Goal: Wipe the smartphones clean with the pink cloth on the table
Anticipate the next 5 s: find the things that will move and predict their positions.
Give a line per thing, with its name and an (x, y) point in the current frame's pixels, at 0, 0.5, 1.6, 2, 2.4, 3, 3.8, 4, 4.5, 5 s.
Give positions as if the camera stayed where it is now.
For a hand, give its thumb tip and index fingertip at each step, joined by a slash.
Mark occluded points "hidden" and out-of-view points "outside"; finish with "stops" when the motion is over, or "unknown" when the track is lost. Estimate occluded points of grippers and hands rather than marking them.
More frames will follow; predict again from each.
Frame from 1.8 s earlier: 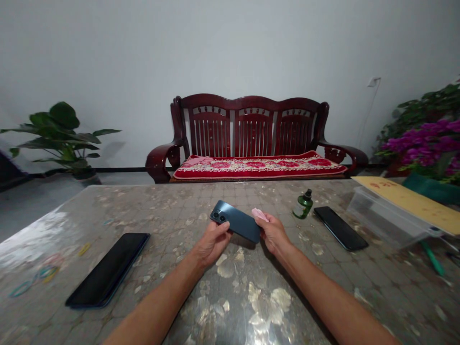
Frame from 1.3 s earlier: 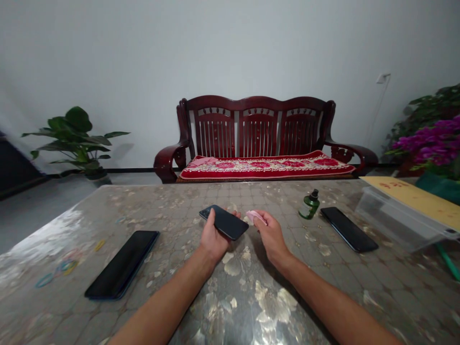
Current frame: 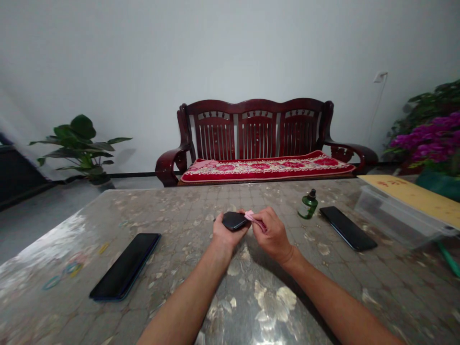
dark blue smartphone: (234, 220) (233, 220) (237, 218) (238, 217) (248, 224) (250, 226) (247, 227) (247, 229) stops
small pink cloth: (254, 218) (253, 222) (254, 215) (244, 227) (247, 219) (255, 213) (278, 203) (271, 210) (265, 216) (263, 218)
right hand: (255, 222)/(248, 220) (258, 227)/(245, 219) (258, 223)/(246, 219) (250, 230)/(240, 232) (251, 223)/(244, 223) (259, 217)/(250, 217) (272, 202)/(270, 201) (266, 209)/(264, 208) (261, 216)/(260, 216) (260, 218)/(257, 219)

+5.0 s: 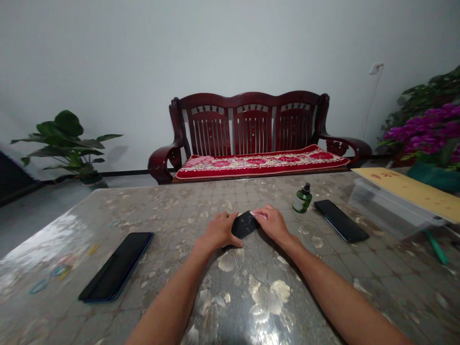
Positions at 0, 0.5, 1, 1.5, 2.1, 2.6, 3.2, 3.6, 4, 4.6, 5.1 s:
dark blue smartphone: (240, 227) (234, 229) (236, 230) (240, 231) (241, 230) (242, 230) (243, 233) (243, 234) (245, 235) (253, 236) (247, 236)
small pink cloth: (258, 214) (241, 226) (243, 222) (248, 218) (252, 215) (251, 216) (240, 225) (240, 226) (239, 224) (238, 233) (243, 231)
left hand: (240, 245)/(238, 213) (225, 251)/(228, 217) (226, 249)/(229, 217) (228, 251)/(232, 218) (226, 246)/(226, 213) (226, 246)/(226, 214) (229, 248)/(229, 215) stops
right hand: (255, 213)/(252, 214) (246, 226)/(240, 229) (248, 222)/(242, 225) (252, 220)/(247, 222) (254, 218)/(249, 218) (254, 217)/(249, 220) (245, 226)/(238, 229) (244, 226)/(236, 228) (244, 225)/(236, 224) (242, 233)/(233, 235) (247, 231)/(239, 232)

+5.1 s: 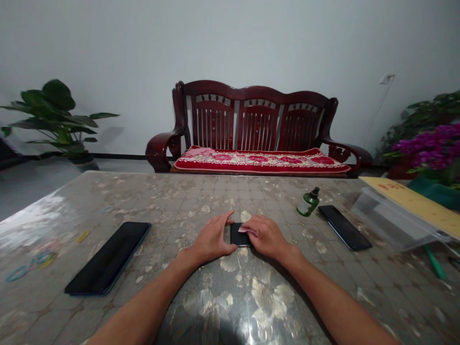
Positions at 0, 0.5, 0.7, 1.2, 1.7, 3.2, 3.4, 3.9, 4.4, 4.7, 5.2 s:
dark blue smartphone: (250, 235) (249, 230) (248, 229) (245, 226) (245, 226) (244, 220) (243, 220) (243, 223) stops
small pink cloth: (247, 230) (255, 224) (256, 224) (262, 220) (263, 221) (270, 213) (261, 216) (253, 219) (260, 216) stops
left hand: (232, 246)/(234, 212) (228, 241)/(229, 209) (228, 241)/(229, 209) (225, 239)/(227, 208) (224, 238)/(226, 208) (228, 225)/(232, 220) (229, 225)/(233, 220) (230, 235)/(231, 223) (230, 239)/(230, 221) stops
right hand: (251, 230)/(243, 230) (258, 224)/(251, 224) (258, 224)/(252, 224) (262, 221)/(256, 223) (263, 222)/(257, 223) (270, 212)/(262, 210) (263, 217)/(253, 213) (258, 220)/(249, 219) (261, 217)/(255, 216) stops

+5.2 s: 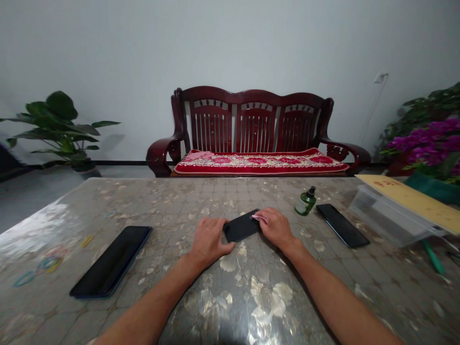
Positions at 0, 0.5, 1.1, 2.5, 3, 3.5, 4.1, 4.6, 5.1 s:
dark blue smartphone: (242, 226) (238, 222) (235, 219) (234, 225) (215, 212) (216, 214) (223, 216) (224, 217) (242, 224)
small pink cloth: (259, 218) (263, 214) (262, 215) (263, 217) (264, 216) (255, 220) (257, 219) (257, 219) (273, 206)
left hand: (231, 242)/(229, 225) (230, 238)/(223, 223) (228, 235)/(221, 219) (227, 242)/(217, 228) (212, 227)/(200, 216) (215, 231)/(202, 218) (214, 234)/(205, 220) (219, 232)/(212, 221) (231, 235)/(232, 232)
right hand: (259, 219)/(252, 219) (262, 212)/(260, 213) (262, 213)/(260, 214) (258, 213)/(257, 212) (258, 213)/(258, 212) (252, 221)/(249, 219) (252, 218)/(251, 215) (252, 216)/(251, 214) (269, 206)/(268, 203)

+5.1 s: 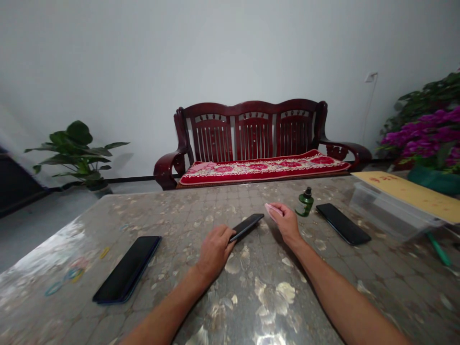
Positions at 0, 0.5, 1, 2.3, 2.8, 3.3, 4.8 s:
dark blue smartphone: (244, 228) (245, 232) (245, 234) (242, 235) (242, 235) (241, 234) (246, 240)
small pink cloth: (272, 209) (266, 218) (264, 220) (250, 231) (246, 239) (248, 236) (256, 229)
left hand: (234, 239)/(235, 237) (237, 251)/(238, 238) (237, 250)/(239, 239) (237, 250)/(233, 231) (236, 251)/(233, 231) (236, 251)/(235, 232) (237, 255)/(238, 234)
right hand: (267, 209)/(267, 207) (261, 216)/(261, 216) (264, 219)/(259, 218) (254, 230)/(249, 231) (250, 238)/(243, 237) (254, 235)/(246, 236) (259, 229)/(250, 226)

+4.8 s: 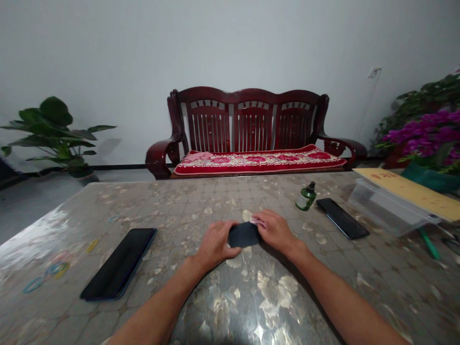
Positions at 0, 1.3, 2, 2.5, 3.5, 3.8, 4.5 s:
small pink cloth: (257, 222) (244, 224) (251, 232) (251, 233) (261, 230) (268, 226) (278, 228)
left hand: (238, 248)/(239, 227) (239, 250)/(234, 217) (239, 250)/(236, 221) (239, 248)/(237, 223) (239, 248)/(238, 225) (240, 248)/(238, 229) (239, 248)/(237, 230)
right hand: (261, 222)/(252, 219) (246, 226)/(239, 224) (256, 232)/(252, 234) (256, 233)/(251, 235) (267, 233)/(261, 233) (273, 230)/(268, 230) (281, 228)/(279, 232)

